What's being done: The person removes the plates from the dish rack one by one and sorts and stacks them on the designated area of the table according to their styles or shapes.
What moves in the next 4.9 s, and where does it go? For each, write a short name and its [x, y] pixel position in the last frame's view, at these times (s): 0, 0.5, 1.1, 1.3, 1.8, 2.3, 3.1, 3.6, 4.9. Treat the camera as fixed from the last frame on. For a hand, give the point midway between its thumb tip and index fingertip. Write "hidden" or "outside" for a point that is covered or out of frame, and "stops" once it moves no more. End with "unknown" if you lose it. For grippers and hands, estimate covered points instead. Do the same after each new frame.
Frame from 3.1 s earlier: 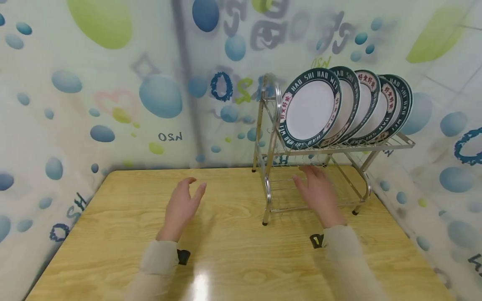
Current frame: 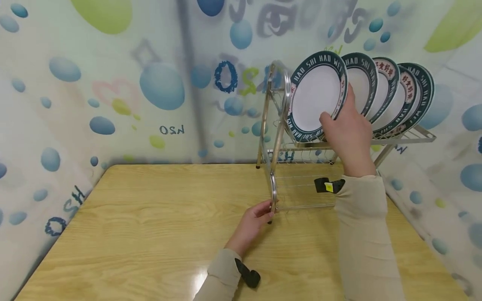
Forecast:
white plate with green lettered rim: [317, 96] [318, 97] [328, 91] [336, 87] [351, 80] [356, 98] [320, 140] [307, 145] [280, 155]
left hand: [272, 207] [270, 205] [269, 205] [272, 206] [271, 206] [270, 206] [269, 207] [267, 206] [218, 165]
right hand: [336, 97] [341, 100] [356, 95] [365, 95] [388, 104] [391, 127] [356, 158] [344, 157] [321, 157]

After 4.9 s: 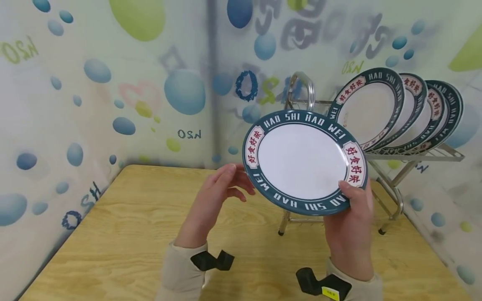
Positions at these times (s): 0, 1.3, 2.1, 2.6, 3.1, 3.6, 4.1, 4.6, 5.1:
white plate with green lettered rim: [304, 161] [277, 163] [264, 161] [266, 168] [249, 162] [232, 161] [211, 159] [204, 164] [196, 172]
left hand: [240, 168] [240, 167] [224, 164] [227, 165] [211, 160] [196, 160] [178, 160] [177, 166] [168, 172]
right hand: [347, 166] [317, 162] [326, 159] [351, 158] [370, 156] [391, 149] [400, 125] [394, 117] [385, 130]

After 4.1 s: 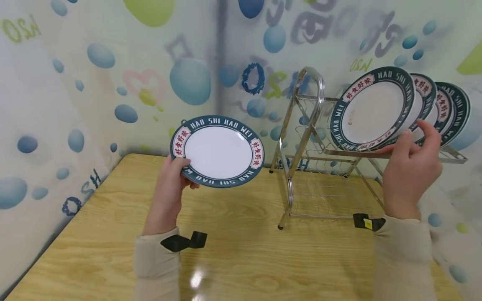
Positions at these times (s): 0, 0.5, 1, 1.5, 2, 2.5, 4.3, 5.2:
white plate with green lettered rim: [217, 151] [209, 156] [200, 164] [186, 163] [174, 173] [165, 178] [155, 186] hidden
stained white plate with green lettered rim: [373, 110] [373, 110] [371, 110] [374, 111] [379, 109] [387, 104] [405, 100] [369, 133]
left hand: [184, 151] [183, 157] [172, 163] [157, 169] [147, 181] [137, 184] [119, 195] unknown
right hand: [409, 125] [402, 117] [393, 130] [393, 135] [395, 134] [403, 126] [422, 132] [392, 164]

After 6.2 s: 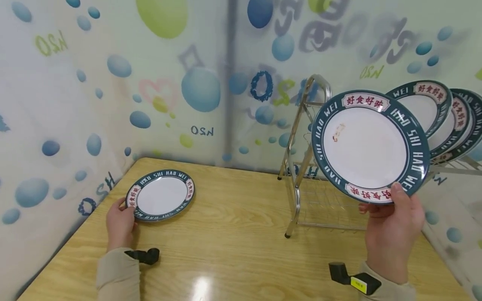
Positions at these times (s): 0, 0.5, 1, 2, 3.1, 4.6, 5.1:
stained white plate with green lettered rim: [368, 146] [363, 150] [359, 150] [338, 153] [331, 156] [298, 164] [288, 168]
left hand: [120, 203] [115, 200] [121, 182] [169, 165] [182, 167] [241, 182] [247, 195]
right hand: [393, 179] [391, 179] [389, 179] [370, 177] [364, 179] [332, 180] [324, 182]

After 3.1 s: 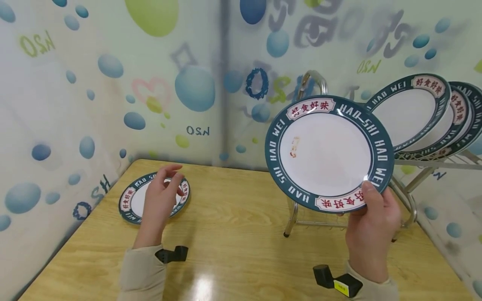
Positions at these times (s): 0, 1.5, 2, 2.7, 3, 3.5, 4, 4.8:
stained white plate with green lettered rim: [328, 154] [294, 163] [284, 167] [269, 168] [266, 170] [263, 167] [239, 154] [204, 148]
left hand: [177, 168] [236, 183] [242, 196] [231, 188] [228, 184] [225, 178] [206, 170] [177, 161]
right hand: [362, 177] [329, 179] [321, 181] [304, 183] [300, 185] [310, 178] [342, 172] [371, 171]

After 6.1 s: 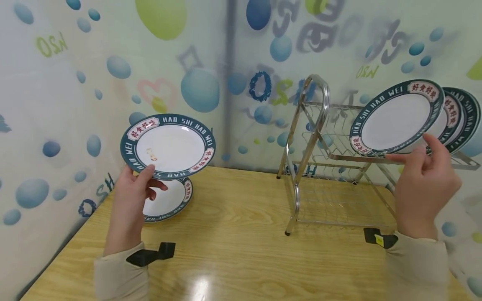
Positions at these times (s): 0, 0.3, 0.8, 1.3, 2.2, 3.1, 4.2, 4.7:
stained white plate with green lettered rim: [169, 147] [165, 146] [155, 150] [156, 156] [158, 170] [162, 181] [161, 187] [160, 189]
left hand: [144, 159] [142, 159] [133, 161] [134, 164] [134, 171] [139, 181] [126, 198] [127, 200]
right hand: [420, 139] [425, 128] [439, 119] [427, 122] [420, 132] unknown

